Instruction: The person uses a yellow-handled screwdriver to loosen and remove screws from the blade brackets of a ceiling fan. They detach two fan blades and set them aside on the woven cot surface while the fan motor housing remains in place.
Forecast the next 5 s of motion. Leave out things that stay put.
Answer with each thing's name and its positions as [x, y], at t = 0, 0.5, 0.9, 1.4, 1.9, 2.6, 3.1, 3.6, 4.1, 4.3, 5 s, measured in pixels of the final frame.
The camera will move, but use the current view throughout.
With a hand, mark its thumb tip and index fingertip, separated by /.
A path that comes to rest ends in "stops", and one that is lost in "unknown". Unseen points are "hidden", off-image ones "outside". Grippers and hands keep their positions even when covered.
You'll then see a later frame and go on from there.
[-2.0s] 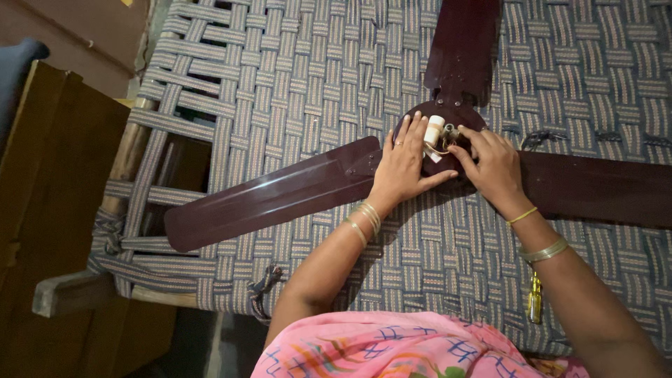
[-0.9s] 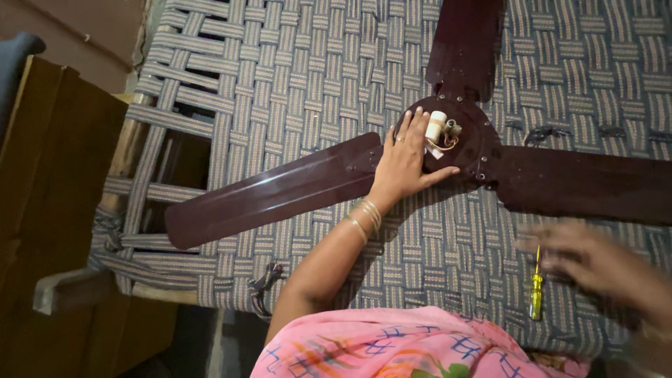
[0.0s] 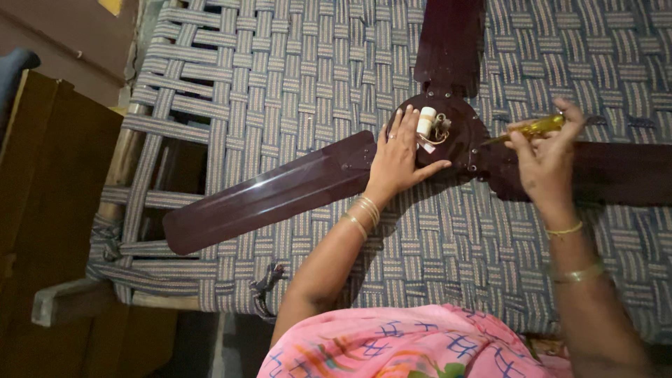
yellow-handled screwdriver: [533, 128] [519, 138] [514, 138] [514, 146] [512, 148] [508, 149] [508, 153] [504, 153] [503, 152] [506, 152] [511, 152]
right hand: [516, 131]/[552, 105] [506, 143]/[531, 120] [508, 140]/[530, 115] [511, 159]/[526, 144] [500, 157]/[529, 158] [507, 161]/[515, 150] [503, 165]/[510, 157] [496, 164]/[510, 158] [509, 151]/[500, 145] [504, 158]/[511, 146] [508, 156]/[515, 151]

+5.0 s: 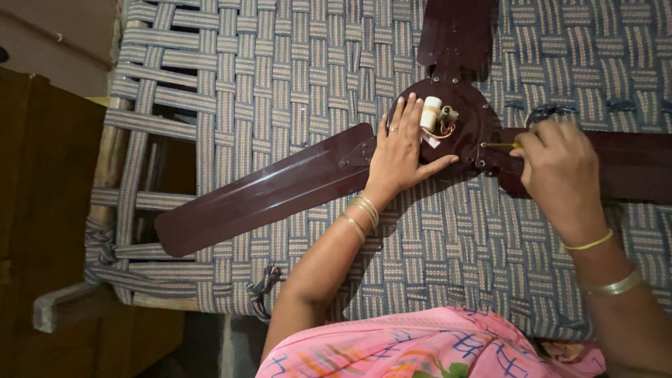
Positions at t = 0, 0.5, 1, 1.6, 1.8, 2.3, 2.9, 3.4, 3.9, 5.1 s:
yellow-handled screwdriver: [517, 145] [521, 143] [522, 135] [520, 130] [518, 135] [518, 135] [512, 129] [527, 134] [522, 134] [470, 194]
right hand: [513, 148]/[520, 142] [507, 141]/[518, 137] [517, 133]/[530, 125] [519, 126]/[533, 119] [514, 134]/[532, 124] [525, 125]/[531, 119] [521, 113]/[531, 110] [542, 120]/[556, 118] [537, 121]/[546, 122] [494, 208]/[467, 202]

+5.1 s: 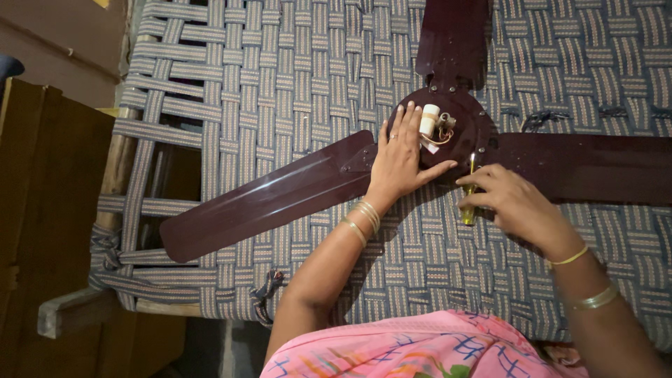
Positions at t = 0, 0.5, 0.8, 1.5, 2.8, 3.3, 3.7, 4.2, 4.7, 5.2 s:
yellow-handled screwdriver: [469, 196] [536, 140] [526, 135] [518, 135] [515, 133] [516, 134] [514, 137] [513, 139] [514, 136] [476, 189]
left hand: [452, 167]/[412, 107] [453, 163]/[412, 105] [452, 163]/[412, 104] [452, 163]/[411, 104] [453, 160]/[412, 101] [454, 160]/[412, 101] [453, 160]/[411, 101] [453, 161]/[412, 103] [463, 161]/[455, 120] [462, 160]/[464, 127]
right hand: [493, 210]/[466, 204] [526, 136]/[546, 124] [518, 136]/[541, 123] [514, 135]/[524, 117] [525, 124]/[534, 119] [527, 126]/[536, 121] [521, 129]/[533, 122] [520, 132]/[531, 125] [521, 127]/[533, 121] [507, 138]/[513, 134]

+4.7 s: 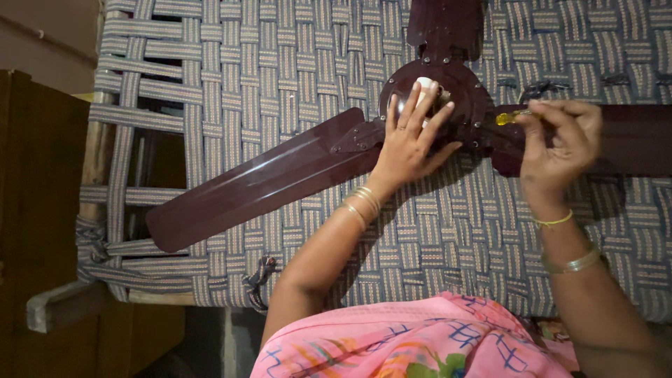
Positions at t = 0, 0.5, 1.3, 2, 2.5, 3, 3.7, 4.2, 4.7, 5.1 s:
yellow-handled screwdriver: [510, 118] [472, 173] stops
small metal screw: [477, 124] [477, 124] [476, 125] [478, 126] [478, 127] [477, 125] [478, 127] [486, 123] [468, 137] [437, 123]
left hand: [458, 144]/[449, 102] [457, 144]/[459, 109] [463, 152]/[463, 127] [426, 136]/[428, 115] [419, 130]/[418, 108] [418, 127]/[418, 107] [414, 119]/[412, 104] [438, 131]/[441, 118] [454, 138]/[463, 131] [423, 119]/[439, 124]
right hand: [518, 107]/[530, 100] [504, 119]/[510, 115] [477, 125]/[483, 124] [473, 129]/[486, 124] [475, 133]/[488, 124] [478, 126]/[485, 124] [477, 132]/[484, 122] [488, 126]/[489, 117] [474, 142]/[476, 128] [495, 149]/[488, 145]

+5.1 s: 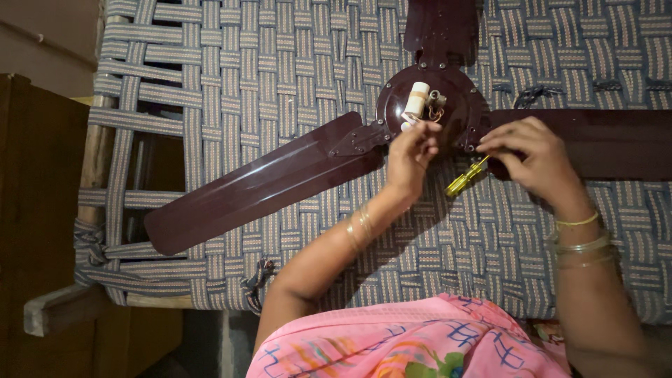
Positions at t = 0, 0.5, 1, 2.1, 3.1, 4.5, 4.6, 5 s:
yellow-handled screwdriver: [468, 175] [468, 175] [473, 164] [471, 154] [520, 128] [524, 123] [515, 129] [471, 144]
maroon fan blade: [592, 144] [596, 145] [602, 146] outside [584, 37] stops
small metal screw: [433, 126] hidden hidden hidden hidden hidden [259, 86] [259, 86]
left hand: [419, 122]/[436, 128] [431, 129]/[431, 133] [472, 178]/[458, 166] [469, 163]/[460, 153] [358, 86]/[359, 72] [308, 77]/[293, 56] [344, 92]/[332, 68] [422, 164]/[416, 143]
right hand: [490, 152]/[484, 147] [497, 196]/[504, 121] [534, 190]/[557, 107] [592, 71]/outside [531, 105]/[512, 121] [509, 124]/[519, 120] [500, 128]/[507, 126] [461, 146]/[466, 137]

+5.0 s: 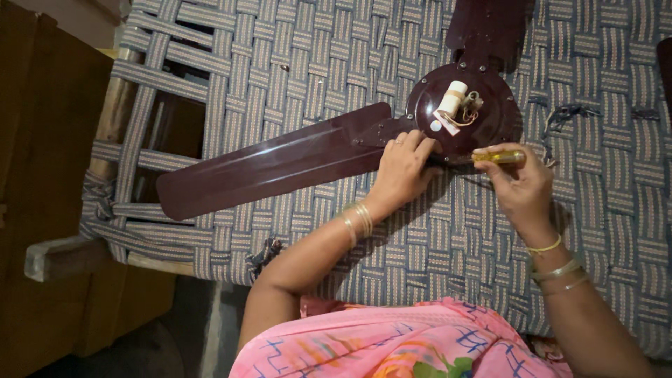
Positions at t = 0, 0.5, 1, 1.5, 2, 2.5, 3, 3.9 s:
yellow-handled screwdriver: [494, 158] [493, 159] [492, 162] [490, 161] [485, 159] [472, 157] [471, 155] [469, 148]
left hand: [439, 171]/[437, 149] [452, 168]/[444, 151] [453, 169]/[445, 152] [454, 169]/[446, 152] [458, 167]/[464, 155] [456, 165]/[459, 153] [456, 161]/[463, 149] [462, 161]/[468, 143]
right hand: [484, 159]/[490, 150] [483, 159]/[492, 151] [480, 162]/[493, 154] [479, 161]/[491, 152] [484, 163]/[483, 151] [484, 157]/[475, 145] [475, 153]/[479, 141] [479, 147]/[483, 144]

